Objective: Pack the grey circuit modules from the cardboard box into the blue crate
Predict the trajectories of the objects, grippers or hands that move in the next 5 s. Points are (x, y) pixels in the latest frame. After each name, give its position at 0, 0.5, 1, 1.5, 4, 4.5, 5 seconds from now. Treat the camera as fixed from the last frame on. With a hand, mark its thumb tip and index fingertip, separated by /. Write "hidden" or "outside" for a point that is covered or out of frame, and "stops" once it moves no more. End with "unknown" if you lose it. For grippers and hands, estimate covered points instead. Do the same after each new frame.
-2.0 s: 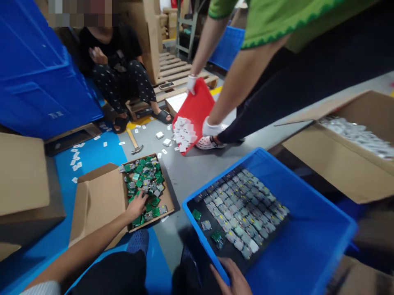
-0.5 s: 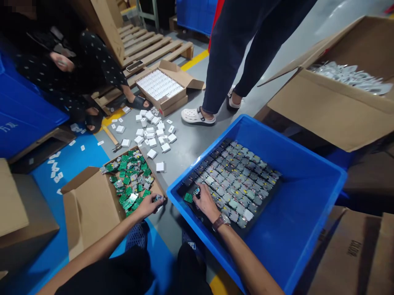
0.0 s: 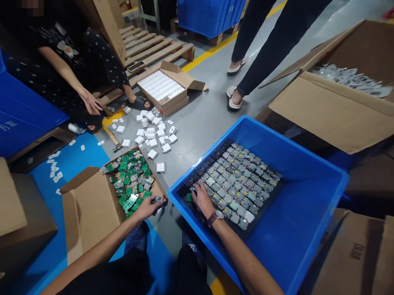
right hand: (194, 190)/(191, 183) (198, 192)/(191, 187) (201, 193)/(192, 189) (201, 191)/(192, 188) (196, 199)/(200, 200) (200, 210)/(205, 204) (208, 218)/(206, 209)

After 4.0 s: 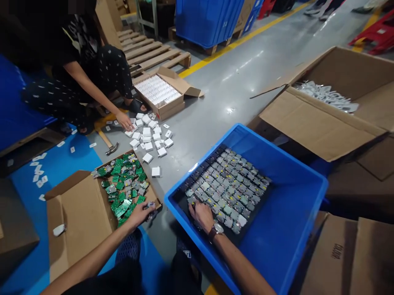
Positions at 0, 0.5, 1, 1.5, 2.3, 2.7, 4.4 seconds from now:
grey circuit module: (150, 206) (149, 204) (150, 204) (149, 204) (150, 203) (151, 203) (162, 187)
grey circuit module: hidden (198, 222) (197, 218) (197, 205) (197, 204) (197, 204) hidden
left hand: (158, 203)/(155, 207) (157, 203)/(155, 205) (157, 203)/(154, 205) (157, 202)/(154, 205) (157, 202)/(154, 205) (157, 202)/(155, 204) (175, 190)/(177, 174)
right hand: (191, 203)/(195, 204) (195, 215)/(199, 208) (202, 223)/(201, 213) (197, 207)/(202, 208) (203, 214)/(208, 217) (200, 212)/(204, 206) (189, 209)/(187, 199)

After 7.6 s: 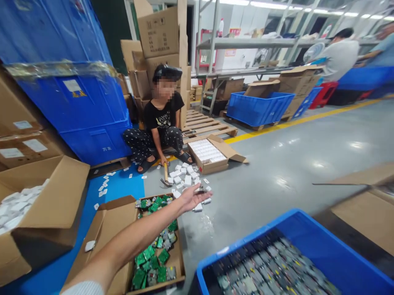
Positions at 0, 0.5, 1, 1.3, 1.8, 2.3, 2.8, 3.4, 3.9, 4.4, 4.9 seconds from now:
grey circuit module: (199, 190) (236, 272) (237, 273) (238, 272) (235, 274) (239, 280) (240, 284) (237, 268) (222, 238) hidden hidden
left hand: (200, 183)/(205, 187) (240, 263)/(243, 266) (239, 261)/(243, 263) (239, 261)/(243, 263) (237, 259)/(241, 263) (242, 291)/(244, 262) outside/(244, 274) (240, 277)/(237, 260) (224, 239)/(215, 219) (237, 281)/(239, 276) (234, 235)/(223, 209)

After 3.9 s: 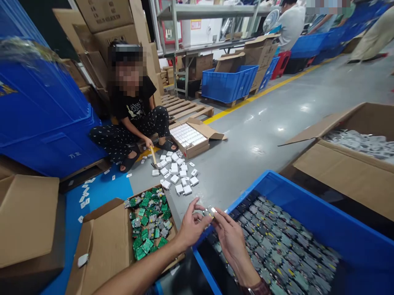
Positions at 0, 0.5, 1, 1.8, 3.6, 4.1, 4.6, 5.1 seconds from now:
grey circuit module with yellow patch: hidden hidden hidden hidden hidden (185, 227) (239, 273) (233, 261)
left hand: (210, 214)/(201, 198) (225, 245)/(227, 239) (218, 208)/(207, 186) (175, 222)/(172, 218) (167, 252)/(169, 245) (194, 237)/(195, 224) (238, 284)/(247, 265) (234, 274)/(240, 254)
right hand: (213, 212)/(215, 207) (266, 279)/(264, 268) outside outside (200, 270)/(197, 256) (214, 242)/(207, 232) (248, 267)/(240, 270) outside

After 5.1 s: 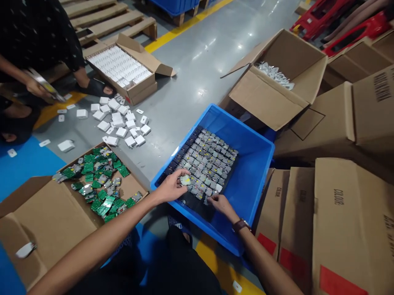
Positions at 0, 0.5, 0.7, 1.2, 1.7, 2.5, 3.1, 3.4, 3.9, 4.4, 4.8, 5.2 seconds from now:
grey circuit module with yellow patch: (185, 180) (184, 181) (183, 182) (183, 183) (184, 184) (173, 174) (167, 168) (167, 168) (167, 168) (167, 168) (178, 177) (173, 183)
grey and green circuit module: (210, 199) (211, 203) (211, 203) (211, 202) (211, 203) (211, 203) (173, 186) (171, 183) (167, 182) (167, 179) hidden hidden
left hand: (186, 188)/(190, 174) (183, 188)/(189, 174) (183, 188)/(189, 175) (181, 189)/(189, 177) (181, 189)/(189, 177) (177, 179)/(177, 165) (173, 171)/(167, 159) (174, 171)/(167, 159) (174, 171)/(168, 160) (173, 172)/(166, 156) (179, 186)/(181, 163) (169, 179)/(175, 166)
right hand: (206, 195)/(210, 202) (214, 208)/(212, 206) (214, 208)/(212, 207) (215, 207)/(213, 206) (215, 205)/(213, 205) (214, 204)/(213, 205) (173, 189)/(170, 180) (170, 186)/(167, 182) (166, 185)/(166, 184) (165, 181)/(166, 185) (177, 177)/(173, 178) (170, 179)/(173, 183)

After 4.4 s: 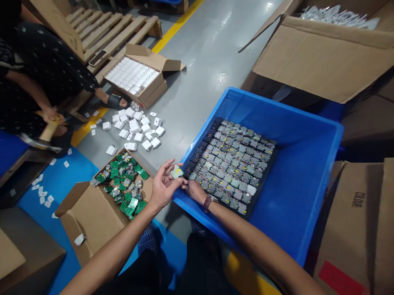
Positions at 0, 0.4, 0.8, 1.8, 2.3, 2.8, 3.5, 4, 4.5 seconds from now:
grey circuit module with yellow patch: (177, 172) (191, 181) (191, 187) (187, 187) stops
left hand: (183, 177)/(175, 159) (194, 191)/(193, 165) (180, 185)/(184, 169) (175, 178)/(176, 169) (175, 177)/(177, 169) (129, 189)/(127, 181) (140, 220)/(132, 209) (143, 214)/(128, 205) unknown
right hand: (183, 184)/(184, 188) (190, 181)/(188, 181) (187, 183)/(191, 187) (220, 188)/(219, 186) (245, 214)/(244, 212) (215, 210)/(213, 204) (196, 224)/(195, 206) stops

